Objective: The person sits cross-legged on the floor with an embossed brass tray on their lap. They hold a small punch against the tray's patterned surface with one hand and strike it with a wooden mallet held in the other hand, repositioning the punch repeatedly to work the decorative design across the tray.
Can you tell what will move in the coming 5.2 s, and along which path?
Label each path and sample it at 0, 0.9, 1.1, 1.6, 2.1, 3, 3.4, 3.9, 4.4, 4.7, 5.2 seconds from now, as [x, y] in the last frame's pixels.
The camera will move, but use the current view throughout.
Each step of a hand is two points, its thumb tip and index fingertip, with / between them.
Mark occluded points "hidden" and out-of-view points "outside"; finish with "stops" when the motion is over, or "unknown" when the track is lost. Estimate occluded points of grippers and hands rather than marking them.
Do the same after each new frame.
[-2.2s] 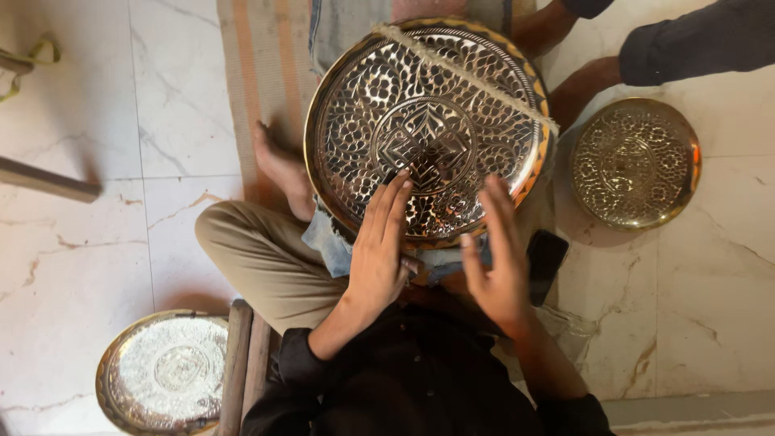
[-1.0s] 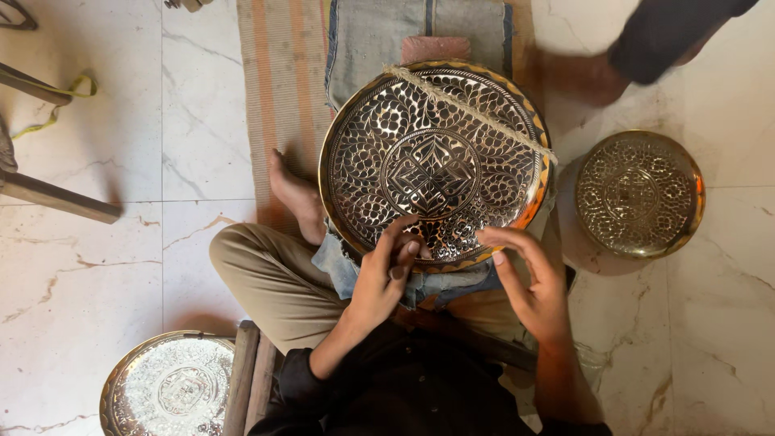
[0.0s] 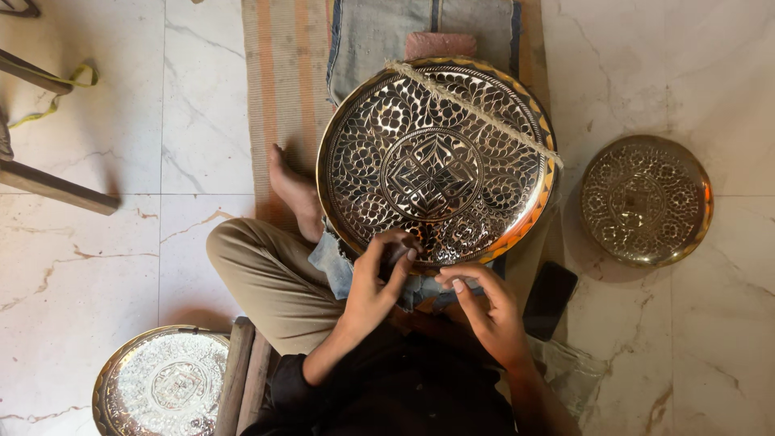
small metal punch: [401, 253] [397, 215] [406, 230] [397, 239] hidden hidden hidden hidden hidden hidden [396, 250]
dark wooden mallet stick: [442, 331] [431, 339] [459, 369] [583, 250] [431, 248] [441, 241] [432, 240] [433, 245] [427, 255] [445, 238] [571, 257]
left hand: [409, 255]/[408, 239] [408, 227]/[394, 199] [415, 244]/[407, 216] [400, 251]/[394, 234] [391, 249]/[384, 236] [385, 247]/[380, 240] [388, 249]/[381, 238] [386, 249]/[382, 239] [391, 255]/[385, 242] stops
right hand: [457, 282]/[447, 270] [452, 366]/[454, 333] [480, 389]/[472, 357] [541, 294]/[556, 280] [488, 265]/[479, 241] [524, 267]/[508, 242] [513, 264]/[490, 230] [519, 264]/[507, 254] [493, 258]/[475, 232] [535, 267]/[511, 240] [536, 280]/[566, 264]

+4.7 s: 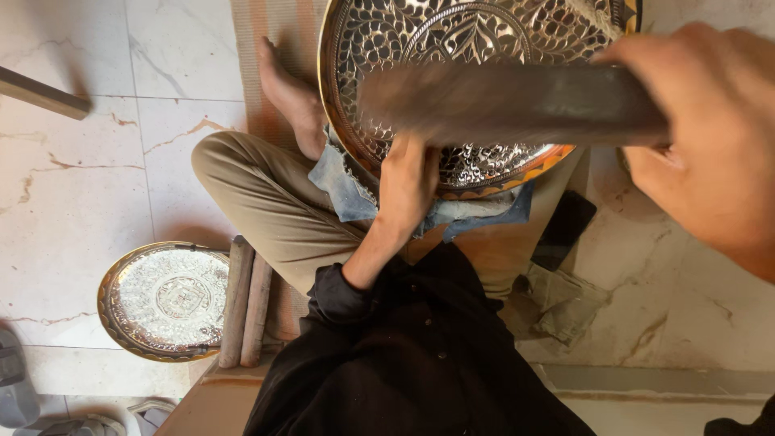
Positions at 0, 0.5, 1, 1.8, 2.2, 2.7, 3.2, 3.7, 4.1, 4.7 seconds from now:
small metal punch: hidden [453, 128] [496, 124] [494, 121] [491, 117] [491, 115] [491, 118] [492, 117] [495, 120] [498, 127]
dark wooden mallet stick: [533, 105] [703, 136] [595, 202] [659, 159] [680, 145] [595, 151] [586, 157] [651, 150] [586, 161] [583, 170]
left hand: [440, 143]/[433, 119] [446, 140]/[445, 113] [456, 135]/[491, 112] [451, 131]/[486, 112] [449, 137]/[489, 110] [451, 133]/[487, 107] [465, 133]/[488, 114] [459, 135]/[490, 112] [457, 138]/[492, 110] [464, 136]/[496, 119]
right hand: [660, 144]/[641, 100] [639, 169]/[689, 147] [533, 214]/[542, 204] [644, 200]/[675, 185] [636, 184]/[665, 165] [637, 189]/[661, 169] [632, 198]/[656, 177] [622, 191]/[653, 173] [638, 221]/[659, 195] [624, 217]/[644, 192]

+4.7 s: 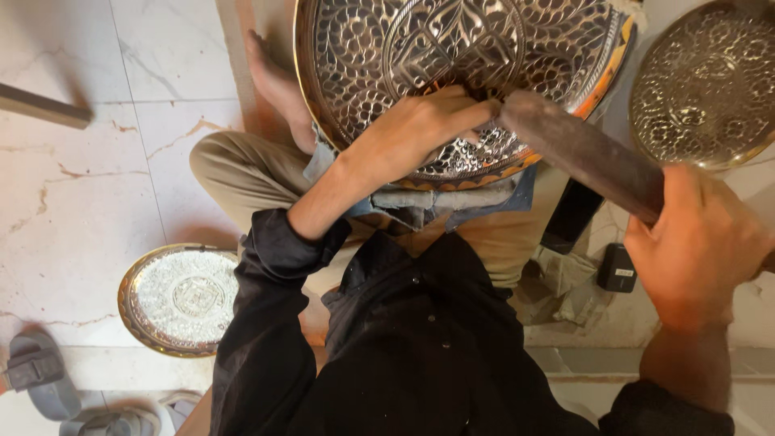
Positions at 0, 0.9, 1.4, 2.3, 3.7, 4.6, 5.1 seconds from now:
small metal punch: [494, 115] [495, 130] [493, 126] [493, 127] [490, 140] [489, 148] [487, 146]
dark wooden mallet stick: [591, 157] [710, 198] [596, 176] [643, 184] [577, 183] [626, 203] [647, 190]
left hand: [458, 126]/[492, 106] [460, 145]/[487, 125] [449, 144]/[487, 126] [439, 142]/[484, 127] [454, 148]/[491, 132] [455, 163]/[491, 144] [446, 155]/[486, 140]
right hand: [638, 207]/[660, 180] [612, 208]/[637, 209] [620, 221]/[651, 196] [600, 205]/[623, 197] [607, 234]/[635, 216] [592, 225]/[633, 229] [604, 224]/[650, 213]

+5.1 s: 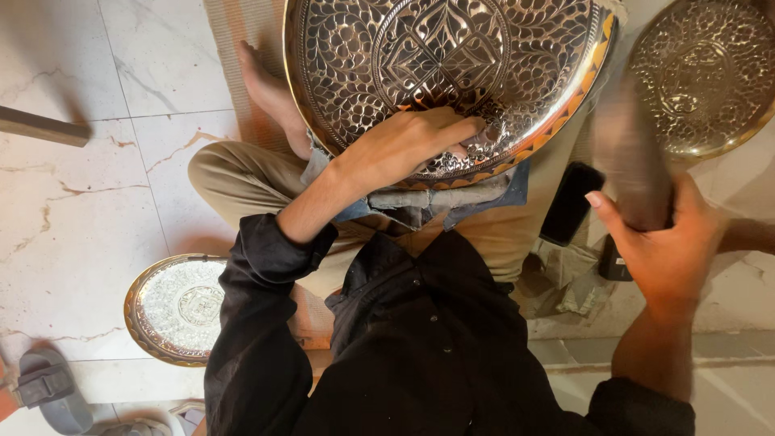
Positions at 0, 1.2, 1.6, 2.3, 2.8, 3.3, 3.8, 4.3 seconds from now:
dark wooden mallet stick: [634, 163] [564, 167] [563, 167] [637, 168] [555, 178] [569, 175] [620, 188] [628, 190]
right hand: [595, 199]/[639, 186] [604, 210]/[629, 196] [605, 211]/[628, 195] [578, 199]/[604, 196] [591, 214]/[613, 199] [582, 216]/[611, 206] [588, 206]/[609, 209] [580, 202]/[601, 203]

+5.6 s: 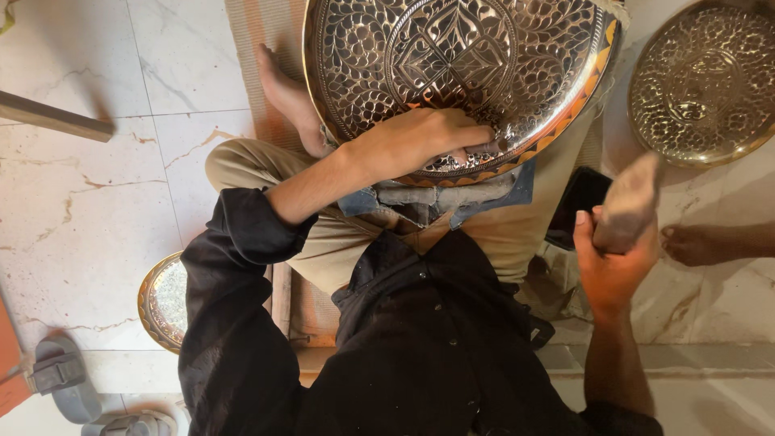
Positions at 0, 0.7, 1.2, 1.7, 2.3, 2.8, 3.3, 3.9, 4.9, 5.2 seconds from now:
dark wooden mallet stick: [630, 208] [565, 182] [594, 182] [616, 185] [606, 186] [607, 188] [658, 208] [602, 208] [612, 201] [571, 191]
left hand: [455, 147]/[490, 136] [449, 148]/[481, 140] [438, 145]/[479, 141] [434, 148]/[481, 138] [439, 147]/[477, 143] [441, 143]/[481, 142] [447, 149]/[479, 140] [452, 155]/[477, 145] [435, 146]/[474, 142] [433, 144]/[473, 143]
right hand: [588, 212]/[615, 205] [589, 224]/[610, 207] [594, 206]/[624, 198] [586, 205]/[611, 200] [584, 211]/[611, 188] [587, 208]/[617, 196] [590, 214]/[611, 209] [571, 228]/[601, 228] [575, 216]/[593, 214] [581, 221]/[605, 210]

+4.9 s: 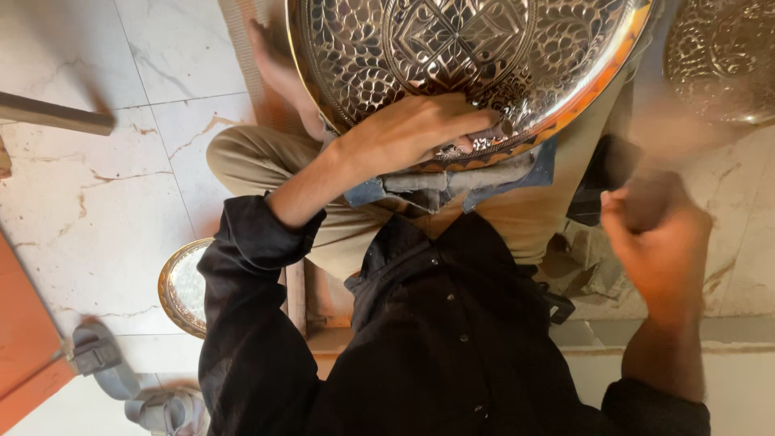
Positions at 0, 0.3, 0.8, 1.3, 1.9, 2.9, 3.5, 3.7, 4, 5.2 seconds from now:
dark wooden mallet stick: [651, 182] [603, 170] [624, 178] [623, 175] [633, 171] [586, 167] [609, 161] [592, 157] [669, 151] [630, 167]
left hand: [446, 126]/[490, 120] [444, 124]/[489, 121] [448, 129]/[490, 126] [461, 129]/[495, 126] [451, 138]/[488, 133] [468, 148]/[492, 126] [449, 141]/[489, 127] [444, 142]/[490, 120] [443, 143]/[491, 125] [449, 154]/[488, 131]
right hand: [607, 200]/[629, 197] [614, 204]/[642, 191] [597, 200]/[624, 198] [596, 199]/[628, 198] [587, 202]/[612, 199] [588, 203]/[626, 190] [626, 194]/[655, 179] [632, 206]/[653, 190] [602, 195]/[621, 193] [606, 195]/[633, 189]

